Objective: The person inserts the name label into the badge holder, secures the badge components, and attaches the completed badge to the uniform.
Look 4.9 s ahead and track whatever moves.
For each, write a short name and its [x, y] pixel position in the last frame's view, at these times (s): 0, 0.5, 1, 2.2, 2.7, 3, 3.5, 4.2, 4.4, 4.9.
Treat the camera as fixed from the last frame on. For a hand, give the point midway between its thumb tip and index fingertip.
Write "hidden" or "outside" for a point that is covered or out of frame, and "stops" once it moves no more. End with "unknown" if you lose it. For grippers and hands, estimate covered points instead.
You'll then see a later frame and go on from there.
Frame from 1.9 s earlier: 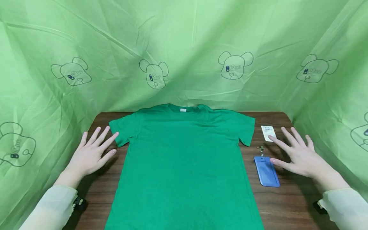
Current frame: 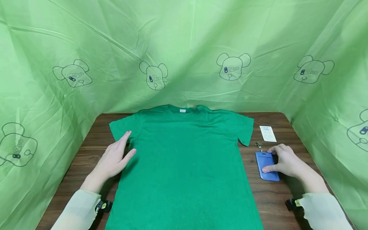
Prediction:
blue plastic badge holder: [267, 166] [265, 158] [247, 146] [205, 137] [206, 139] [201, 140] [200, 141] stops
metal badge clip with clear strap: [259, 146] hidden hidden [207, 119] [206, 122] [199, 131] [200, 132] [211, 128] [215, 126] [211, 129]
left hand: [130, 141] [141, 137] [160, 128] [187, 120] [192, 124] [195, 129] stops
right hand: [267, 163] [266, 150] [252, 137] [209, 126] [209, 127] [204, 127] [202, 129] [204, 127] [208, 126] [208, 130]

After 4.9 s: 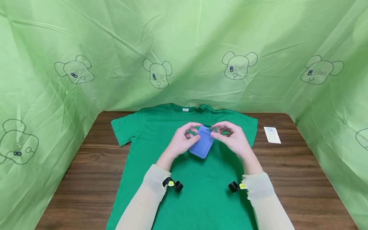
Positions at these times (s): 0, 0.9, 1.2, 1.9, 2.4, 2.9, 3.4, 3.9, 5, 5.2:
blue plastic badge holder: [202, 142] [204, 138] [205, 137] [207, 134] [205, 138] [202, 141] [200, 140] [202, 137] [203, 128] [201, 126]
metal badge clip with clear strap: [216, 130] [217, 125] [218, 125] [215, 123] [210, 126] [207, 127] [206, 127] stops
left hand: [200, 131] [200, 133] [201, 135] [206, 136] [205, 131] [204, 130] stops
right hand: [212, 130] [216, 123] [215, 124] [215, 122] [211, 126] [208, 128] stops

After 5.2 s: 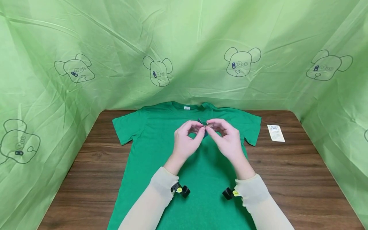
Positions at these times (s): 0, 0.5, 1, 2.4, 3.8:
blue plastic badge holder: [202, 125] [202, 125] [202, 126] [212, 119] [203, 129]
metal badge clip with clear strap: [206, 125] [205, 126] [205, 127] [204, 126] [214, 124]
right hand: [207, 126] [206, 127] [204, 129] [211, 123] [215, 121]

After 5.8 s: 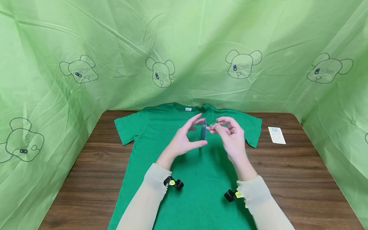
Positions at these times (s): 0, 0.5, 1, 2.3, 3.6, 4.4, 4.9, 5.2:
metal badge clip with clear strap: [215, 125] [216, 125] [217, 124] [232, 121] [261, 134] [269, 147] stops
right hand: [216, 123] [217, 123] [217, 123] [233, 118] [260, 133] [270, 144] stops

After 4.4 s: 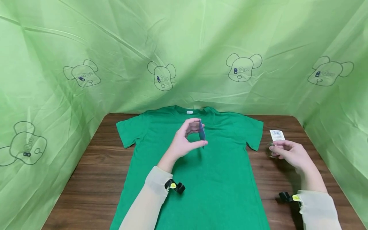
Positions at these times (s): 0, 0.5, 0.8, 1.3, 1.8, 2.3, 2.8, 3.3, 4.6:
right hand: [272, 146] [272, 150] [271, 148] [269, 149] [271, 147] [263, 137] [230, 122] [219, 124] [208, 134]

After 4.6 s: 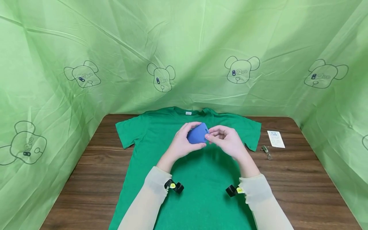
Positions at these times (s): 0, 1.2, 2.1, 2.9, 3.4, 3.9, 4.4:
blue plastic badge holder: [198, 134] [200, 131] [201, 132] [202, 133] [202, 132] [205, 131] [207, 131]
left hand: [203, 134] [193, 128] stops
right hand: [207, 135] [212, 130] [212, 131] [211, 131] [213, 129] [216, 127] [218, 125]

